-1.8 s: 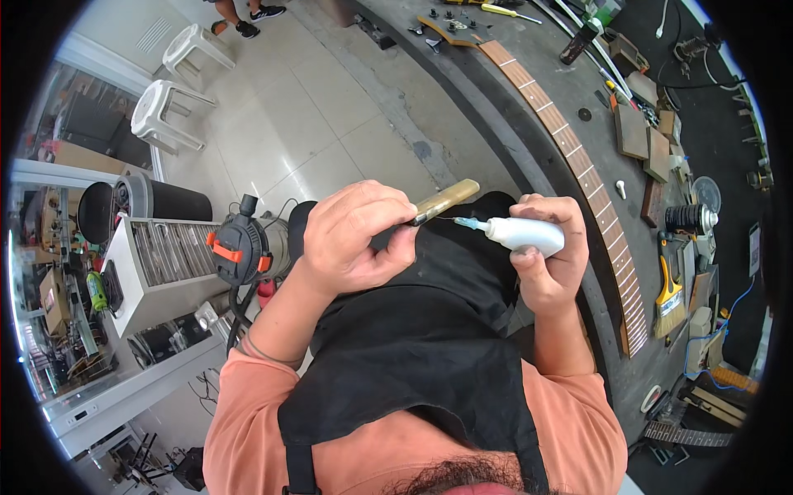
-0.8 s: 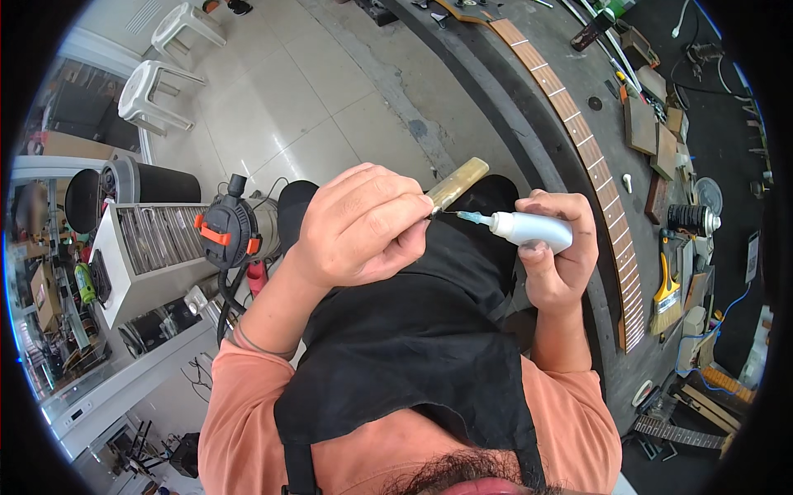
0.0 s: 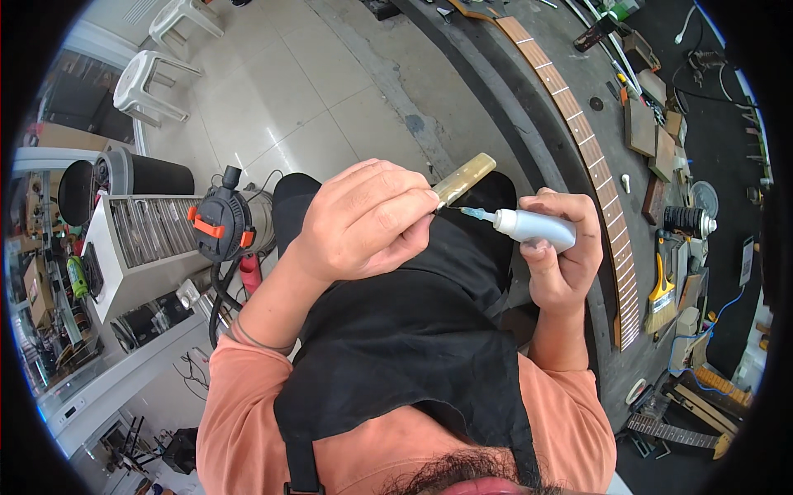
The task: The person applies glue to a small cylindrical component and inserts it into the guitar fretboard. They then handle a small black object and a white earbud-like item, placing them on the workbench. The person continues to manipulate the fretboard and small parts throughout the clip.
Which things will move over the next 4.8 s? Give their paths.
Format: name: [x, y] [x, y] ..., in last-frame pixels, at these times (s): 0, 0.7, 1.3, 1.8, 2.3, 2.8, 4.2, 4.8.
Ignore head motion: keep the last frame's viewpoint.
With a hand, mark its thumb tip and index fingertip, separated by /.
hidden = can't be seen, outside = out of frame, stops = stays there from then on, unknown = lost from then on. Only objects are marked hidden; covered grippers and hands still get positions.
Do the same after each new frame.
white glue bottle with blue nozzle: [532, 228] [562, 224] [558, 227] [537, 229] [555, 165] [528, 167] [538, 182] [546, 192]
left hand: [423, 201]/[431, 194] [413, 198]/[419, 195] [409, 194]/[414, 187] [404, 184]/[411, 169] [411, 193]/[421, 177] [419, 199]/[431, 184] [416, 182]/[416, 153] [413, 196]/[423, 174]
right hand: [517, 240]/[536, 200] [568, 241]/[567, 196] [556, 246]/[568, 199] [520, 241]/[551, 198] [536, 179]/[564, 144] [508, 178]/[539, 148] [536, 197]/[541, 154] [540, 209]/[552, 163]

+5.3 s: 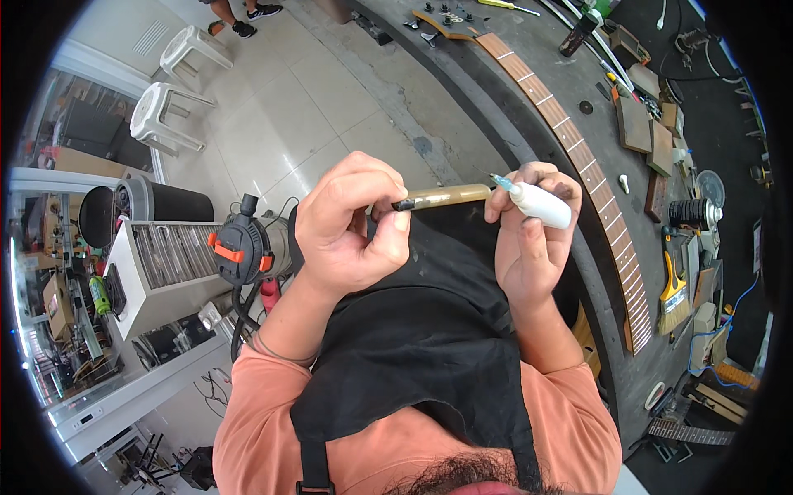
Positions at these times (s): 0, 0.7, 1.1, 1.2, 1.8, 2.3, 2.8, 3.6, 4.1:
white glue bottle with blue nozzle: [538, 204] [511, 229] [514, 234] [513, 234] [514, 229] [515, 220] [515, 216] [514, 214] [543, 192]
tan cylindrical component with black tip: [444, 197] [442, 184] [442, 181] [442, 180] [445, 181] [446, 182] [447, 185] stops
right hand: [528, 220]/[547, 179] [483, 251]/[523, 202] [484, 254]/[524, 208] [484, 254]/[524, 208] [490, 251]/[525, 203] [494, 242]/[527, 196] [496, 234]/[525, 193] [496, 232]/[525, 192] [536, 208]/[549, 171]

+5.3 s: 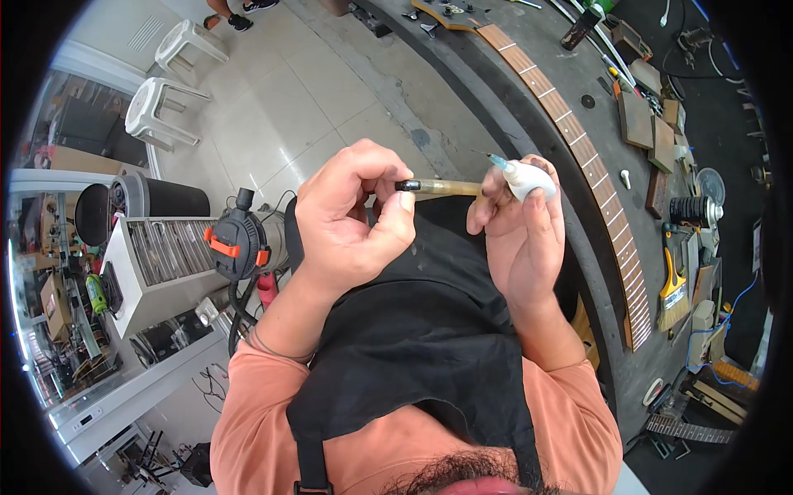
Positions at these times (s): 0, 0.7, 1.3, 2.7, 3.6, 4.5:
white glue bottle with blue nozzle: [525, 179] [523, 182] [526, 179] [588, 70] [577, 62] [577, 62]
tan cylindrical component with black tip: [444, 188] [446, 194] [451, 198] [356, 142] [400, 156] [407, 202]
left hand: [403, 195]/[400, 175] [402, 204]/[407, 187] [400, 213]/[410, 195] [317, 169]/[309, 150] [350, 168]/[354, 150] [360, 209]/[359, 193]
right hand: [538, 191]/[525, 154] [539, 190]/[521, 157] [541, 192]/[525, 154] [585, 71]/[599, 67] [470, 154]/[481, 93] [402, 212]/[422, 182]

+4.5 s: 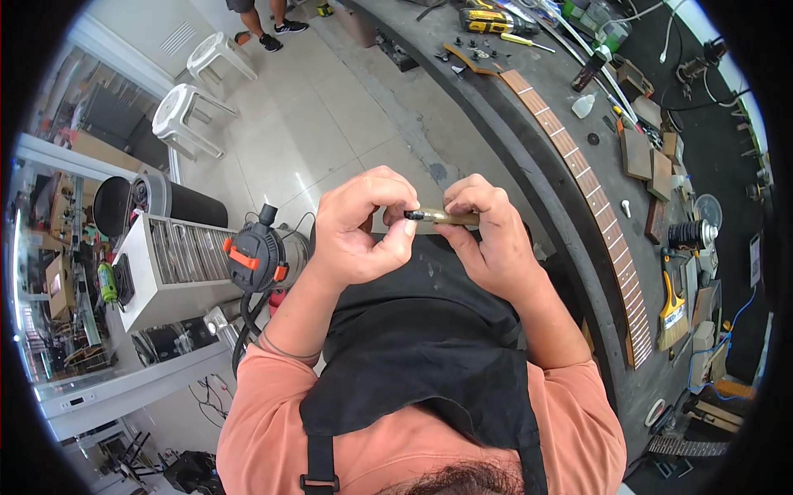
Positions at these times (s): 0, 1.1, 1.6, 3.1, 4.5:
tan cylindrical component with black tip: [444, 218] [456, 214] [456, 211] [438, 192] [372, 35]
left hand: [403, 222]/[407, 206] [422, 209]/[418, 196] [422, 205]/[420, 193] [394, 184]/[397, 176] [361, 0]/[358, 5]
right hand: [436, 228]/[458, 202] [453, 226]/[466, 199] [455, 224]/[463, 199] [464, 229]/[475, 190] [471, 189]/[471, 175]

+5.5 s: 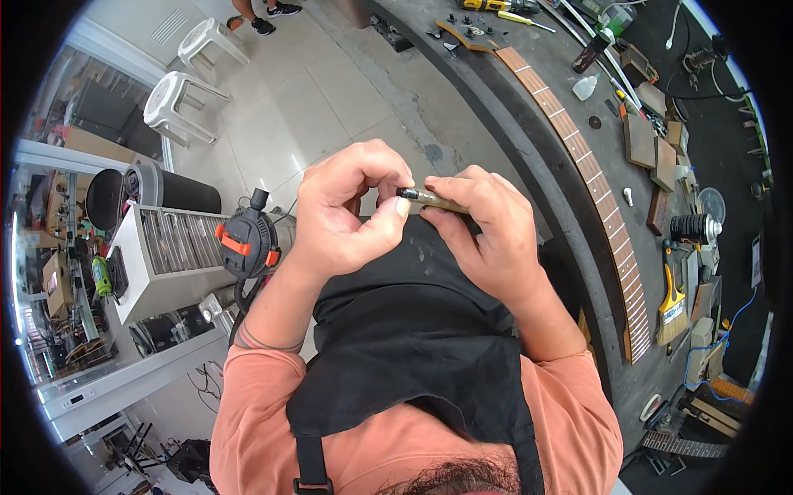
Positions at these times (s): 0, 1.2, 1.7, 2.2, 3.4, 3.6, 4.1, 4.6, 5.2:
tan cylindrical component with black tip: [436, 200] [433, 219] [436, 220] [443, 212] [454, 214] [456, 215] [448, 221] [434, 202] [426, 201]
left hand: [397, 203]/[400, 185] [403, 222]/[403, 200] [405, 225]/[404, 203] [408, 207]/[407, 191] [416, 199]/[418, 189] [418, 204]/[418, 191] [414, 224]/[412, 211] [396, 209]/[391, 197] [387, 205]/[386, 193]
right hand: [425, 212]/[437, 189] [431, 231]/[440, 202] [431, 234]/[443, 206] [437, 226]/[451, 204] [442, 223]/[452, 208] [443, 225]/[454, 208] [445, 234]/[450, 201] [443, 223]/[449, 178] [439, 221]/[441, 179]

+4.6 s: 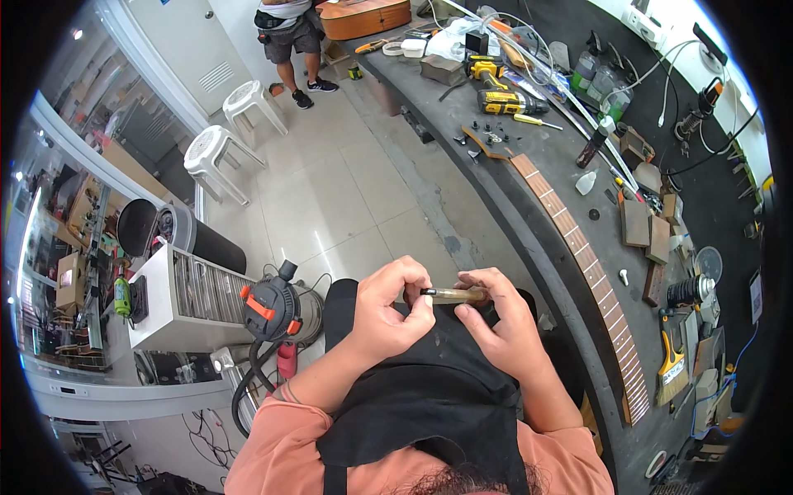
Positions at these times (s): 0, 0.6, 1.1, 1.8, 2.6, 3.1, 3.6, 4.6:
tan cylindrical component with black tip: [455, 295] [448, 293] [452, 291] [451, 295] [456, 301] [453, 298] [463, 295] [478, 274]
left hand: [424, 299]/[421, 289] [417, 295]/[417, 285] [418, 295]/[419, 285] [419, 298]/[419, 289] [427, 304]/[425, 295] [425, 299]/[425, 287] [438, 287]/[437, 273] [458, 263]/[463, 255]
right hand: [460, 311]/[467, 276] [457, 309]/[460, 276] [463, 305]/[464, 279] [465, 307]/[467, 279] [454, 314]/[463, 290] [446, 310]/[456, 292] [451, 305]/[466, 292] [468, 280]/[484, 267]

